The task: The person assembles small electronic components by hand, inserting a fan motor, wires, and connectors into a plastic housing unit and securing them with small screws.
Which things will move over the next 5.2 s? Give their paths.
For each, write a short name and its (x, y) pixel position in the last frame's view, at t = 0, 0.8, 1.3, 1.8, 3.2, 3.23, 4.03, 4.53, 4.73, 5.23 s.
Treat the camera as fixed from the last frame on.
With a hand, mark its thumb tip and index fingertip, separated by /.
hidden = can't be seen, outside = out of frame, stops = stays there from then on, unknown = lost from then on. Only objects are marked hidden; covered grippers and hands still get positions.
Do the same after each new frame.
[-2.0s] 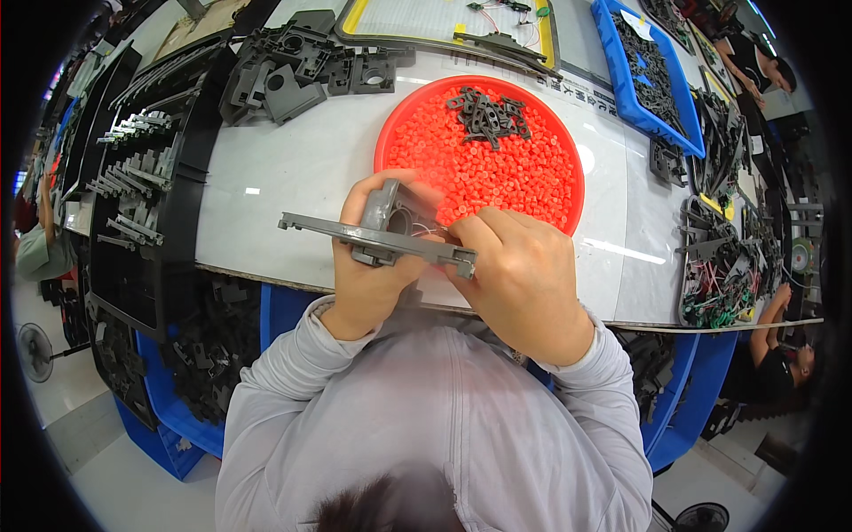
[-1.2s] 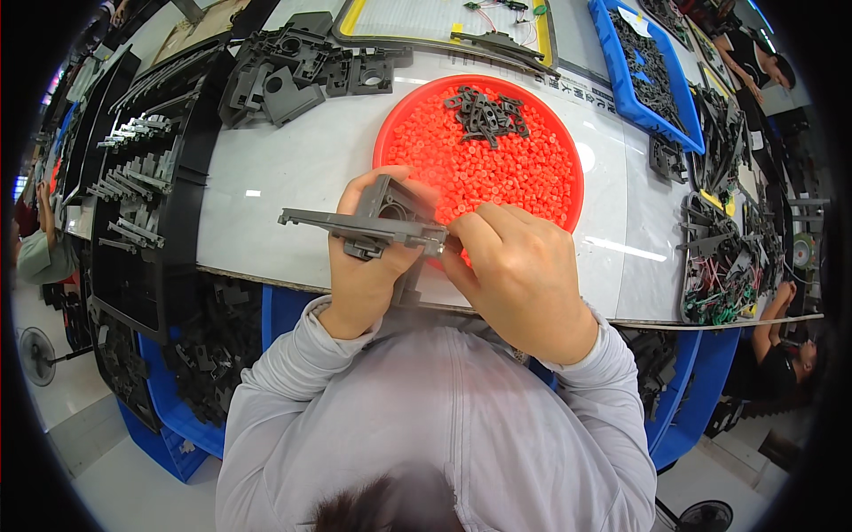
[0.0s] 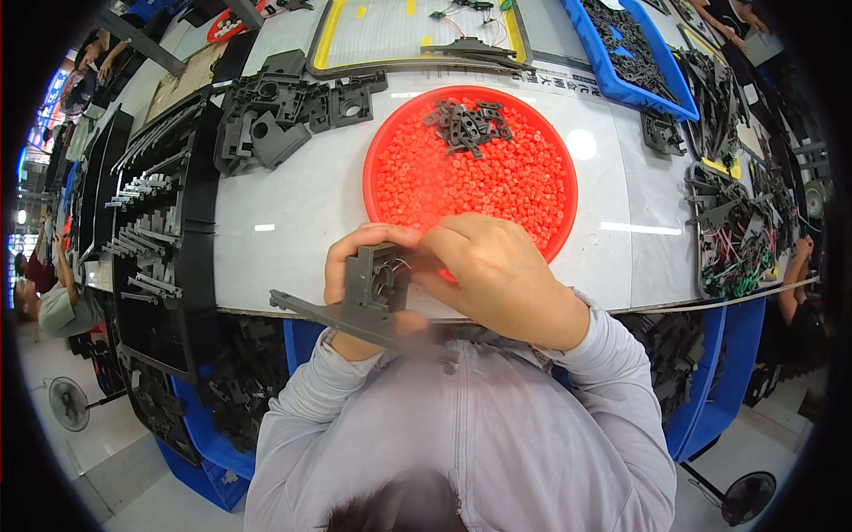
gray plastic housing with long arm: (373, 290) (379, 294) (387, 297) (392, 299) (364, 278) (363, 277) (371, 261) (375, 265) (375, 261) (375, 248)
green round wired component: hidden hidden (476, 266) (476, 278) (471, 280) (470, 279) (421, 329) (391, 260) (385, 254) (381, 238)
small black wired switch: hidden hidden hidden hidden (494, 277) (497, 280) (469, 284) (450, 287) (442, 288) hidden
left hand: (430, 328)/(376, 228) (445, 322)/(380, 234) (452, 336)/(391, 240) (450, 347)/(397, 242) (401, 321)/(371, 213) (393, 317)/(371, 209) (386, 291)/(378, 196) (360, 308)/(400, 204) (364, 295)/(407, 208) (391, 239)/(400, 200)
right hand: (425, 277)/(437, 255) (444, 279)/(438, 236) (441, 279)/(446, 245) (443, 282)/(445, 258) (464, 268)/(448, 241) (471, 256)/(446, 246) (431, 342)/(416, 323) (410, 279)/(409, 262) (404, 263)/(421, 244) (416, 253)/(415, 238)

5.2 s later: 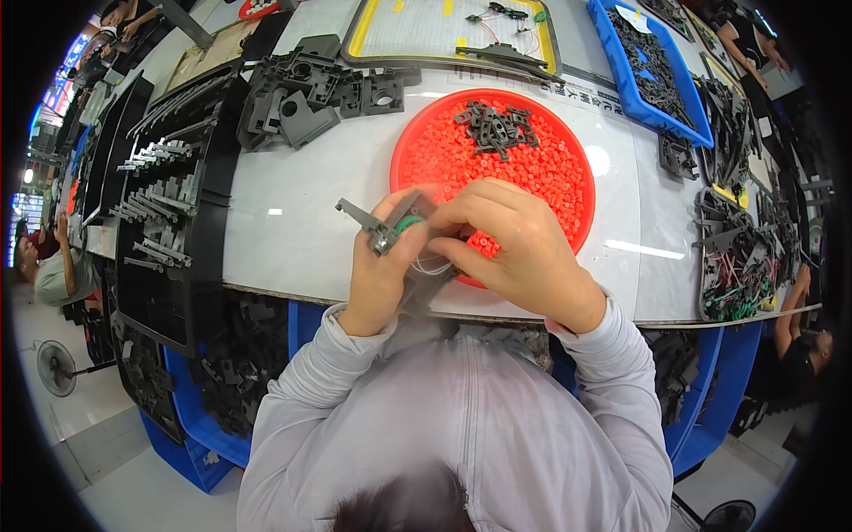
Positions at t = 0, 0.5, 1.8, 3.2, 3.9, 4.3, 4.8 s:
gray plastic housing with long arm: (402, 234) (395, 234) (387, 236) (398, 247) (392, 246) stops
green round wired component: (409, 225) (396, 222) (381, 222) (390, 237) (388, 237) (385, 241) (378, 238)
small black wired switch: hidden hidden (512, 198) (512, 206) (465, 261) (440, 267) (436, 263)
left hand: (420, 226)/(431, 190) (406, 220)/(413, 191) (395, 216)/(381, 178) (408, 229)/(392, 190) (405, 227)/(380, 188) (402, 230)/(374, 193) (391, 229)/(366, 188)
right hand: (445, 243)/(446, 227) (446, 251)/(446, 239) (469, 269)/(469, 246) (540, 176)/(519, 195) (476, 269)/(475, 264) (449, 271)/(446, 271) (451, 263)/(447, 267)

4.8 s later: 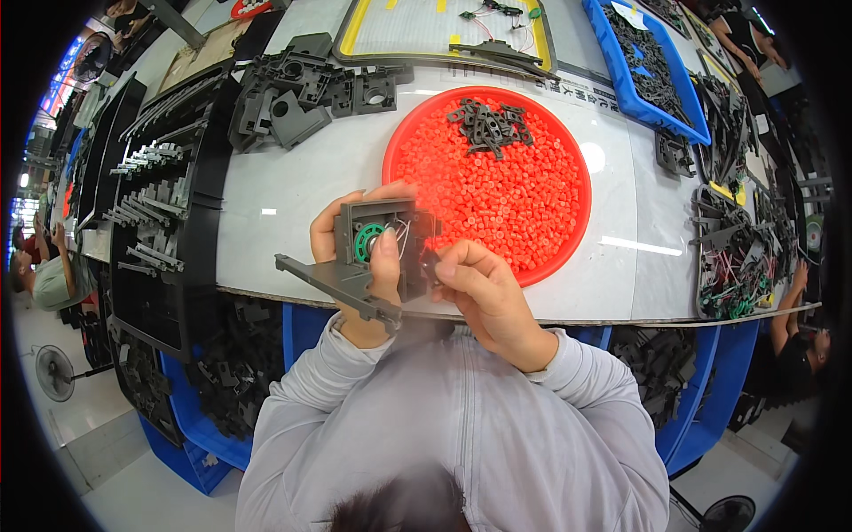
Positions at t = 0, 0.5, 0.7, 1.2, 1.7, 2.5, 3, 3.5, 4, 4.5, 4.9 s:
gray plastic housing with long arm: (377, 250) (380, 254) (381, 253) (385, 255) (389, 248) (389, 242) (390, 239) (388, 233) (412, 232) (439, 230) (449, 226)
green round wired component: (369, 242) (374, 247) (375, 244) (383, 244) (380, 236) (380, 229) (387, 227) (366, 209) (390, 208) (420, 203) (432, 204)
small black wired switch: (429, 266) (428, 272) (427, 272) (425, 275) (419, 275) (417, 276) (420, 274) (408, 270) (423, 273) (444, 273) hidden
gray plastic housing cover: hidden hidden hidden hidden hidden hidden hidden (689, 162) (689, 158) (629, 219) (636, 209)
left hand: (382, 232)/(355, 191) (387, 236)/(361, 194) (389, 233)/(362, 195) (395, 234)/(369, 193) (391, 229)/(375, 184) (387, 221)/(381, 186) (397, 220)/(383, 187) (383, 205)/(379, 175) (401, 203)/(407, 173) (435, 199)/(440, 177) (441, 198)/(450, 174)
right hand: (443, 266)/(440, 269) (435, 266)/(435, 278) (435, 265)/(434, 278) (434, 268)/(433, 278) (433, 262)/(429, 249) (447, 255)/(459, 212) (451, 253)/(440, 234) (491, 229)/(488, 195) (688, 173)/(694, 166) (640, 201)/(648, 190) (628, 215)/(647, 180)

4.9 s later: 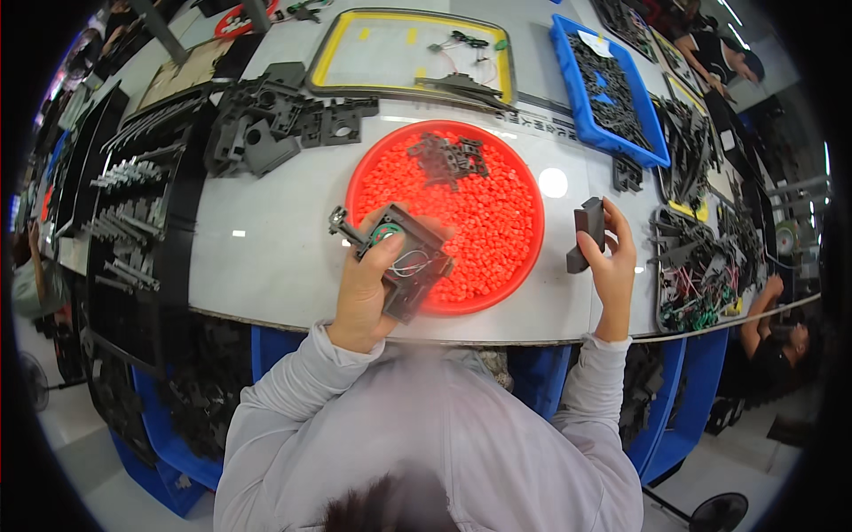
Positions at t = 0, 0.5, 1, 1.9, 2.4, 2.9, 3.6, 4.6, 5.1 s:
gray plastic housing with long arm: (402, 255) (366, 253) (356, 255) (353, 257) (354, 264) (349, 236) (341, 249) (341, 242) (343, 242)
gray plastic housing cover: (587, 233) (378, 275) (354, 285) (338, 269) (356, 268) (363, 236) (360, 261) (377, 244) (380, 243)
left hand: (394, 230)/(404, 206) (297, 270)/(398, 204) (322, 292)/(389, 207) (331, 246)/(375, 211) (324, 260)/(361, 196) (305, 230)/(372, 196) (318, 252)/(358, 204) (314, 227)/(362, 197) (317, 229)/(360, 198)
right hand: (581, 239)/(600, 204) (422, 297)/(411, 214) (407, 294)/(384, 216) (383, 327)/(402, 220) (387, 278)/(384, 230) (362, 283)/(393, 209) (364, 284)/(387, 220) (404, 264)/(395, 212) (408, 261)/(401, 214)

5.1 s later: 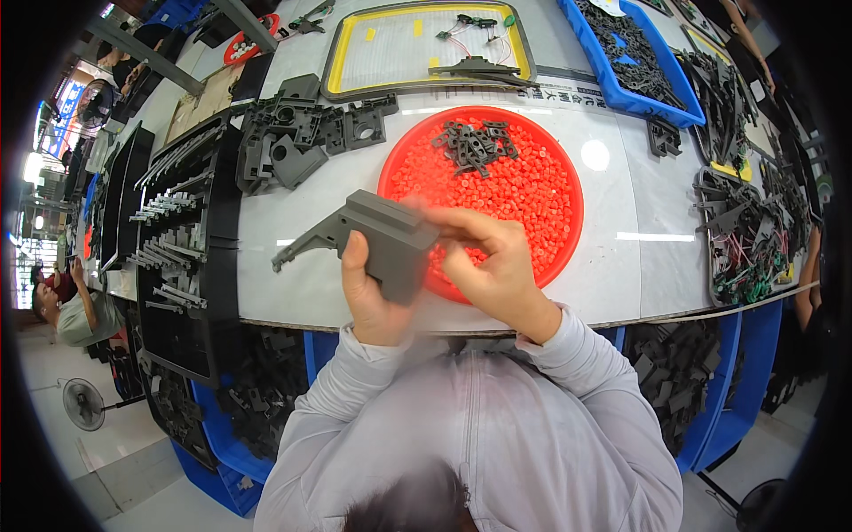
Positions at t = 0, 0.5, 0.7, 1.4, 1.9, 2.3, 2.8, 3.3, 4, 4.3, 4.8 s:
gray plastic housing with long arm: (377, 242) (374, 244) (378, 250) (376, 244) (372, 241) (369, 238) (158, 329) (124, 346) (184, 329) (189, 343) (183, 339)
gray plastic housing cover: (394, 243) (391, 246) (397, 252) (395, 244) (390, 243) (384, 238) (159, 327) (123, 344) hidden hidden hidden
left hand: (348, 234)/(390, 197) (352, 239)/(387, 198) (350, 242)/(390, 201) (368, 241)/(390, 213) (361, 238)/(382, 207) (362, 243)/(384, 210) (146, 336)/(140, 319) (123, 343)/(113, 344) (183, 349)/(186, 373) (188, 362)/(190, 388) (186, 360)/(168, 381)
right hand: (443, 254)/(431, 208) (435, 258)/(426, 208) (443, 255)/(433, 211) (432, 260)/(426, 210) (429, 274)/(425, 217) (407, 270)/(412, 207) (491, 230)/(483, 189) (518, 210)/(516, 175) (483, 224)/(476, 185) stops

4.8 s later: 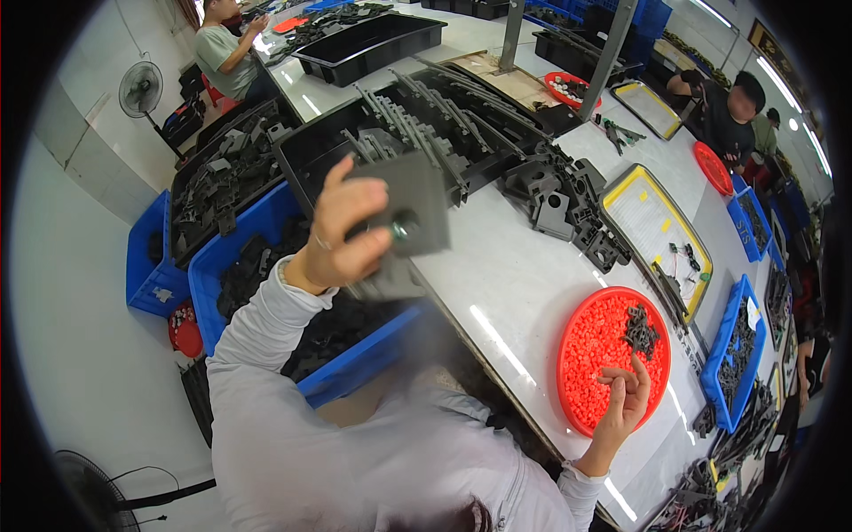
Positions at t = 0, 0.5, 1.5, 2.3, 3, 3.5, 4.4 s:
gray plastic housing with long arm: (399, 210) (312, 135) (351, 158) (361, 154) stops
gray plastic housing shell: hidden hidden hidden hidden (562, 210) (547, 219) (598, 293)
gray plastic arm with wires: (668, 286) (668, 286) (668, 286) (668, 286) (674, 290) (735, 266) (748, 312)
left hand: (387, 226)/(378, 223) (319, 136)/(298, 122) (350, 173)/(360, 144) (459, 249)/(483, 220) (549, 232)/(560, 188) (539, 260)/(557, 200) (600, 344)/(616, 269)
right hand: (621, 378)/(634, 356) (629, 372)/(642, 351) (626, 372)/(637, 354) (636, 386)/(651, 370) (670, 294)/(681, 279) (741, 263)/(737, 261) (742, 335)/(745, 310)

